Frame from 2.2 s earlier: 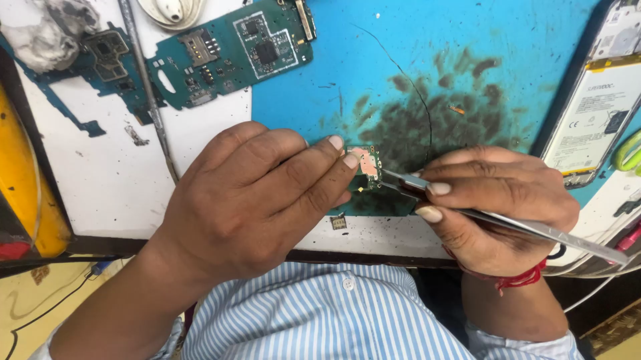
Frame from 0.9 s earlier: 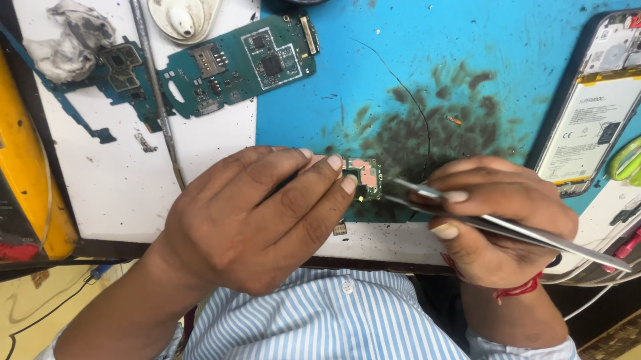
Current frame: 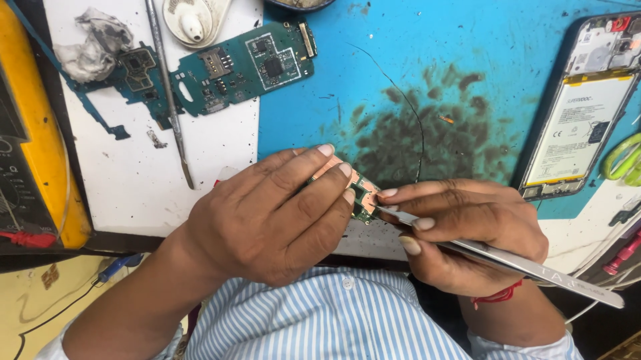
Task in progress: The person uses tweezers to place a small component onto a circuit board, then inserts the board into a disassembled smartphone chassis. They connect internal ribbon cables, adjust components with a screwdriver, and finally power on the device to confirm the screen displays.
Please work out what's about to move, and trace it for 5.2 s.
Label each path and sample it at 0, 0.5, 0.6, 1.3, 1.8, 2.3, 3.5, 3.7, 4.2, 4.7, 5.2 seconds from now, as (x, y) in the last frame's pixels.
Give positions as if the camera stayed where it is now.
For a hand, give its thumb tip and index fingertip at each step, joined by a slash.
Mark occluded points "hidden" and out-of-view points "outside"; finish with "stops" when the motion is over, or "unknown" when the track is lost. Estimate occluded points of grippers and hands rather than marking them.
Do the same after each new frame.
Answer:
small green phone circuit board: (351, 187) (353, 186) (353, 185) (350, 184) (350, 181) (354, 185) (366, 159) stops
metal tweezers: (496, 256) (495, 258) (495, 259) (490, 265) (480, 275) (499, 266) (433, 253) (432, 253) (429, 252) (434, 256) (427, 254)
left hand: (346, 204)/(344, 185) (353, 201)/(351, 182) (343, 206)/(341, 188) (345, 203)/(340, 186) (352, 201)/(346, 182) (344, 207)/(339, 191) (362, 183)/(361, 150) stops
right hand: (405, 229)/(426, 219) (404, 232)/(421, 221) (404, 230)/(424, 223) (397, 241)/(417, 228) (391, 246)/(413, 233) (413, 235)/(437, 222) (395, 212)/(408, 207) (392, 211)/(407, 205) (393, 210)/(407, 202) (400, 212)/(412, 206) (394, 208)/(410, 204)

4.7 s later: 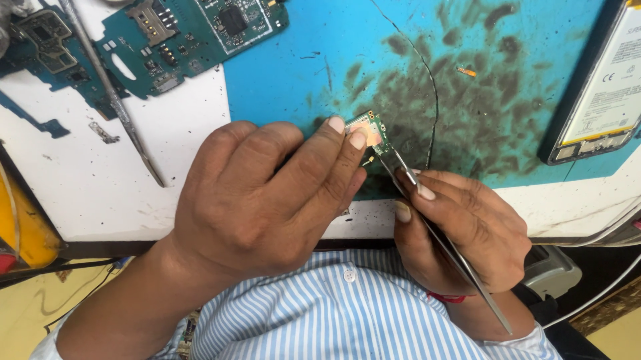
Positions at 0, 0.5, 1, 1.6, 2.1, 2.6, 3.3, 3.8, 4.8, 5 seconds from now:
metal tweezers: (446, 243) (437, 242) (437, 241) (445, 237) (467, 233) (454, 236) (474, 220) (468, 226) stops
left hand: (360, 165)/(358, 126) (362, 164)/(359, 125) (360, 161)/(355, 124) (358, 162)/(354, 127) (355, 156)/(354, 126) (356, 155)/(356, 126) (356, 145)/(352, 123) (353, 148)/(354, 123) (359, 150)/(356, 123) (354, 151)/(349, 128)
right hand: (404, 194)/(418, 187) (397, 189)/(415, 185) (397, 192)/(412, 187) (400, 190)/(415, 184) (419, 188)/(432, 181) (407, 186)/(425, 183) (427, 185)/(440, 173) (417, 182)/(429, 172) stops

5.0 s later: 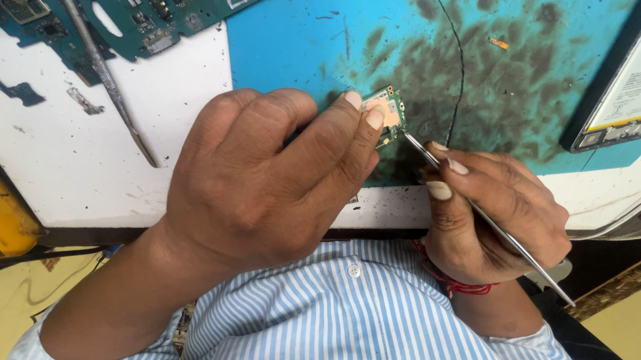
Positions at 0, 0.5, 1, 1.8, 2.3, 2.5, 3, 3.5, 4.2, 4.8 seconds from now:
small green phone circuit board: (378, 115) (378, 114) (379, 114) (391, 114) (396, 117) (400, 117) (395, 114) (369, 108) (428, 95) (456, 34)
metal tweezers: (488, 219) (487, 222) (488, 219) (509, 213) (510, 216) (512, 216) (624, 320) (639, 252) outside outside
open smartphone chassis with battery: (624, 68) (624, 68) (624, 68) (624, 68) (624, 68) (624, 68) (624, 68) outside (486, 117) (486, 117)
left hand: (372, 133)/(367, 106) (361, 128)/(375, 99) (361, 128)/(371, 103) (383, 152)/(377, 92) (387, 158)/(383, 90) (392, 156)/(381, 93) (368, 154)/(370, 74) (330, 113)/(371, 58) (376, 125)/(382, 27) (411, 107)/(428, 16)
right hand: (432, 172)/(449, 161) (433, 171)/(449, 164) (436, 173)/(450, 163) (475, 184)/(498, 162) (474, 186)/(500, 161) (479, 188)/(505, 162) (572, 227)/(566, 186) (616, 89)/outside (636, 157)/(632, 127) outside

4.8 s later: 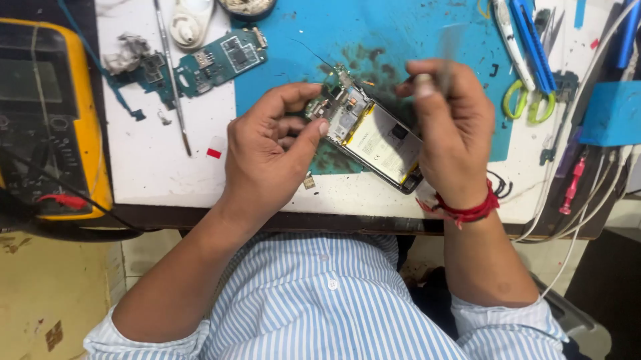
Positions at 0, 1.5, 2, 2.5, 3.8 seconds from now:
small green phone circuit board: (329, 95) (313, 77) (319, 81) (312, 81) hidden
metal tweezers: (447, 65) (357, 132) (343, 156) (369, 115) (400, 170)
open smartphone chassis with battery: (376, 138) (371, 131) (370, 129) (358, 136) (381, 129)
left hand: (320, 124)/(317, 91) (290, 97)/(285, 70) (297, 102)/(297, 86) (291, 100)/(287, 83) (357, 157)/(338, 76)
right hand: (425, 88)/(414, 76) (352, 135)/(358, 99) (337, 143)/(347, 108) (366, 114)/(363, 90) (365, 150)/(378, 136)

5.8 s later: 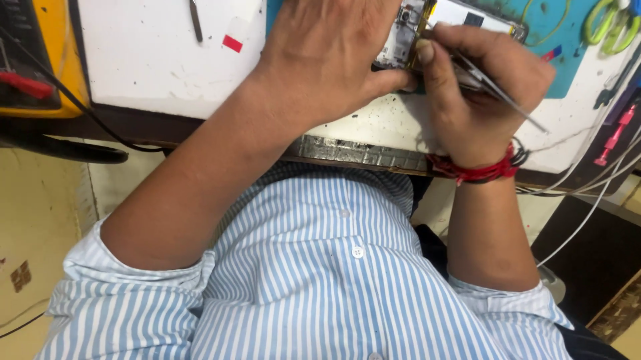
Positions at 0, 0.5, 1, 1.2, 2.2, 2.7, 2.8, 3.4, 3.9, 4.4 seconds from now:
small green phone circuit board: hidden hidden hidden hidden hidden hidden hidden (334, 18) (342, 20) (409, 23)
metal tweezers: (486, 80) (443, 115) (431, 118) (427, 120) (434, 124) (453, 129) (493, 135) (518, 72) (521, 65) (496, 27)
open smartphone chassis with battery: hidden (448, 39) (456, 49) (389, 56) (426, 52) (449, 49) (457, 47) (451, 52) (453, 42) (454, 41)
right hand: (429, 52)/(440, 41) (414, 65)/(418, 52) (412, 71)/(411, 52) (415, 72)/(406, 51) (427, 66)/(409, 44) (424, 80)/(435, 73) (454, 81)/(469, 59) (487, 46)/(517, 21) (476, 40)/(522, 9) (429, 43)/outside

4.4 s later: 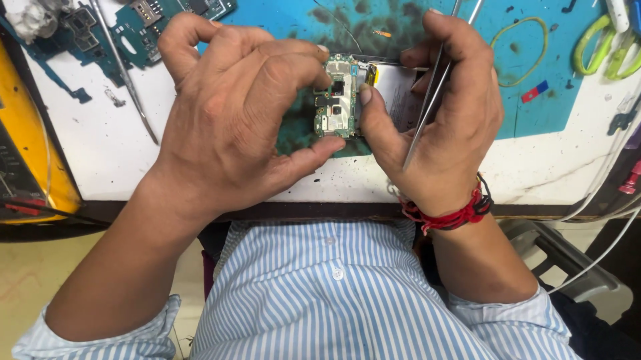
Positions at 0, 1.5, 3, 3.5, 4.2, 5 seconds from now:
small green phone circuit board: (337, 97) (349, 99) (353, 101) (344, 98) stops
metal tweezers: (438, 80) (445, 88) (441, 98) (441, 105) (429, 101) (418, 127)
left hand: (333, 142)/(308, 81) (331, 145)/(338, 70) (320, 141)/(330, 87) (326, 142)/(327, 73) (334, 163)/(332, 77) (334, 149)/(325, 73)
right hand: (376, 96)/(437, 31) (391, 100)/(445, 30) (391, 104)/(452, 50) (385, 121)/(447, 59) (375, 116)/(445, 45) (377, 108)/(394, 75)

